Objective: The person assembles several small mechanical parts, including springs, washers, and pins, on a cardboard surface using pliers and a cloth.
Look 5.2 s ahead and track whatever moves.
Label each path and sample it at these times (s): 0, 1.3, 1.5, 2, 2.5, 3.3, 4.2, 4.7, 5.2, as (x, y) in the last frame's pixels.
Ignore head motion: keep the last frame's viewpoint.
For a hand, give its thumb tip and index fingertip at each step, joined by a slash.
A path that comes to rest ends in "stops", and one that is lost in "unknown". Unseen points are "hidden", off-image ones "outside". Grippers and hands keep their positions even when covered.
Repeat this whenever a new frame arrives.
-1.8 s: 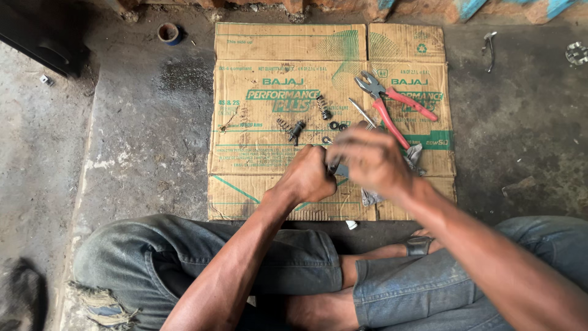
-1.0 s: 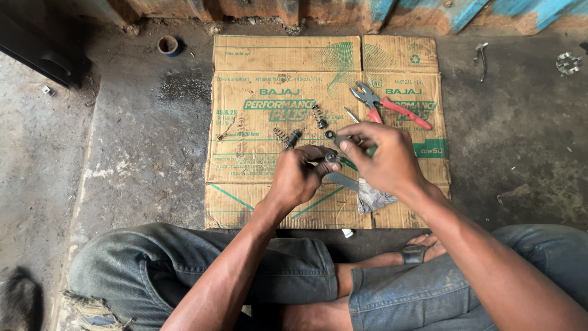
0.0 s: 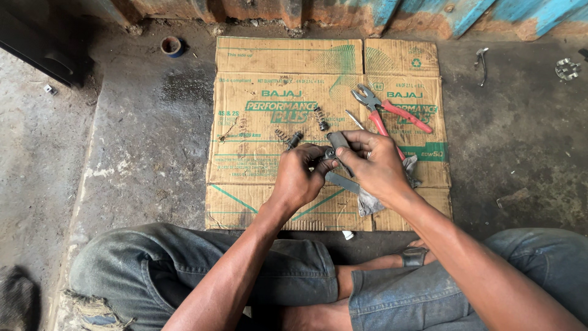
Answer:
small cylindrical metal piston: (330, 153) (330, 145) (330, 145) (333, 148) (331, 151) (330, 144) (323, 146) (308, 153) (309, 154)
small folded piece of gray sandpaper: (340, 144) (336, 134) (335, 135) (334, 131) (332, 136) (346, 144) (334, 145) (330, 139) (328, 148)
right hand: (339, 151)/(336, 139) (341, 138)/(330, 131) (343, 140)/(334, 132) (339, 135)/(333, 126) (338, 140)/(331, 133) (352, 137)/(344, 133) (341, 147)/(332, 136) (338, 144)/(340, 142) (336, 142)/(336, 129)

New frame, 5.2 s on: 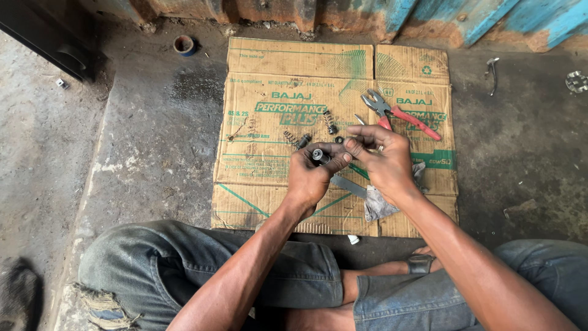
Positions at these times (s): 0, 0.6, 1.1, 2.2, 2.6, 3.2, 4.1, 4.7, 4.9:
small cylindrical metal piston: (319, 155) (315, 154) (325, 149) (332, 156) (324, 154) (325, 161) stops
small folded piece of gray sandpaper: (338, 150) (338, 150) (356, 141) (348, 153) (341, 161) (339, 159) (342, 157) stops
left hand: (348, 157)/(345, 152) (340, 159)/(340, 161) (342, 150)/(344, 142) (340, 170)/(338, 165) (343, 161)/(334, 165) (348, 159)/(341, 169) stops
right hand: (346, 144)/(347, 131) (346, 147)/(343, 144) (358, 135)/(353, 135) (337, 147)/(339, 152) (331, 158)/(334, 160) (335, 146)/(345, 158) (333, 151)/(340, 160) (334, 150)/(342, 156) (333, 150)/(341, 155)

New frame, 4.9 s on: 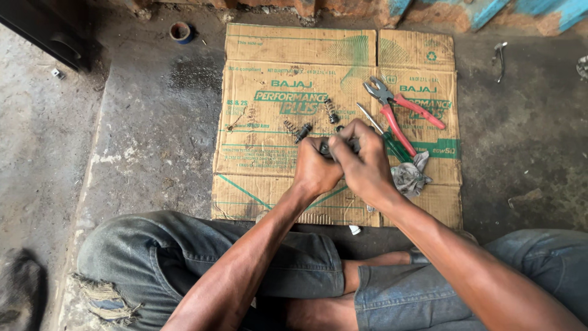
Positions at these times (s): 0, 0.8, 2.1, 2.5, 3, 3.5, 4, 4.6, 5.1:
small cylindrical metal piston: (325, 148) (323, 151) (336, 159) (334, 158) (331, 159) (334, 164) (333, 162) (331, 164) (329, 138)
small folded piece of gray sandpaper: (345, 145) (342, 147) (343, 149) (344, 147) (345, 146) hidden hidden hidden (374, 122)
left hand: (345, 148)/(338, 157) (344, 152)/(339, 159) (335, 165)/(335, 156) (335, 167)/(335, 159) (336, 163)/(330, 163) (337, 165)/(336, 158) (342, 160)/(336, 157) (336, 165)/(334, 159) (339, 147)/(340, 146)
right hand: (332, 139)/(340, 144) (328, 141)/(340, 147) (356, 143)/(335, 143) (360, 139)/(339, 136) (361, 141)/(340, 139) (360, 148)/(340, 147) (352, 151)/(336, 147) (366, 145)/(342, 140) (373, 127)/(372, 119)

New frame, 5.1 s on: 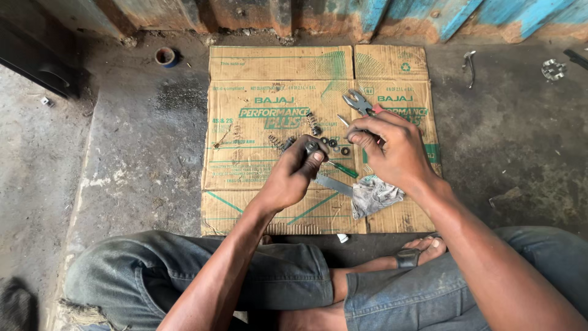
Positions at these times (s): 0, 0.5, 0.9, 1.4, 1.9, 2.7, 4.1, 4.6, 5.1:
small cylindrical metal piston: (313, 149) (323, 154) (326, 160) (323, 161) (324, 161) (321, 162) (318, 159) stops
small folded piece of gray sandpaper: (353, 131) (348, 145) (335, 153) hidden hidden hidden hidden (334, 153) (340, 152)
left hand: (323, 157)/(324, 156) (324, 159)/(327, 152) (315, 166)/(324, 160) (312, 164)/(326, 159) (308, 168)/(324, 161) (315, 163)/(323, 158) (320, 163)/(323, 155) (316, 166)/(320, 160) (309, 165)/(319, 155)
right hand: (353, 136)/(351, 129) (358, 140)/(346, 137) (347, 148)/(333, 142) (362, 131)/(340, 127) (353, 142)/(331, 139) (344, 146)/(323, 149) (343, 149)/(326, 144) (355, 145)/(338, 143) (360, 142)/(338, 139)

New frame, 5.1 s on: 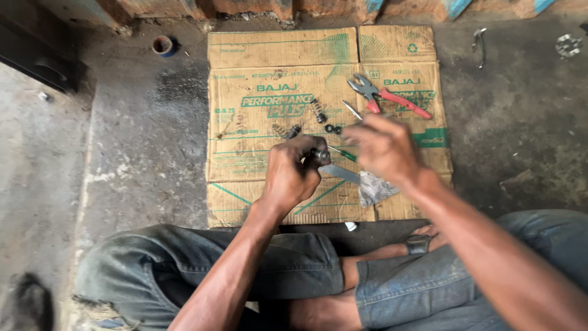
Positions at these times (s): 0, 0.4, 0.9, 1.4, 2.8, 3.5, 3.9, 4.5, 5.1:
small cylindrical metal piston: (320, 154) (322, 151) (324, 143) (324, 138) (321, 141) (318, 138) (322, 141) (323, 141) (334, 149)
small folded piece of gray sandpaper: (344, 144) (349, 142) (338, 130) (333, 133) (343, 141) (332, 138) (342, 140) (341, 140) (347, 137)
left hand: (313, 158)/(323, 148) (312, 157)/(322, 143) (329, 152)/(329, 138) (324, 148)/(328, 133) (320, 145)/(319, 133) (322, 143)/(323, 134) (320, 145)/(320, 132) (321, 146)/(323, 132) (328, 156)/(332, 141)
right hand: (364, 133)/(341, 131) (361, 134)/(343, 129) (344, 131)/(341, 122) (333, 125)/(340, 134) (331, 131)/(337, 142) (333, 125)/(337, 133) (331, 127)/(338, 137) (326, 130)/(334, 138) (337, 124)/(342, 134)

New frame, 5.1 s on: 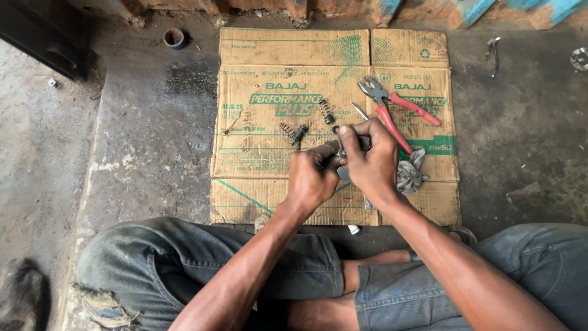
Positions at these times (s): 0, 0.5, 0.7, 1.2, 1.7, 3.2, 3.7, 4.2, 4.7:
small cylindrical metal piston: (340, 154) (339, 154) (331, 144) (330, 142) (329, 140) (329, 145) (337, 162) (336, 158) (328, 148)
left hand: (333, 160)/(338, 145) (333, 161)/(339, 144) (329, 148)/(332, 139) (329, 149)/(331, 140) (328, 147)/(334, 139) (327, 148)/(331, 143) (333, 165)/(339, 163) (333, 162)/(337, 163) (325, 153)/(331, 148)
right hand: (344, 129)/(350, 139) (342, 135)/(348, 144) (341, 134)/(344, 139) (350, 127)/(350, 135) (339, 132)/(343, 138) (351, 129)/(357, 141) (350, 116)/(357, 126) (340, 128)/(351, 139) (346, 137)/(355, 145)

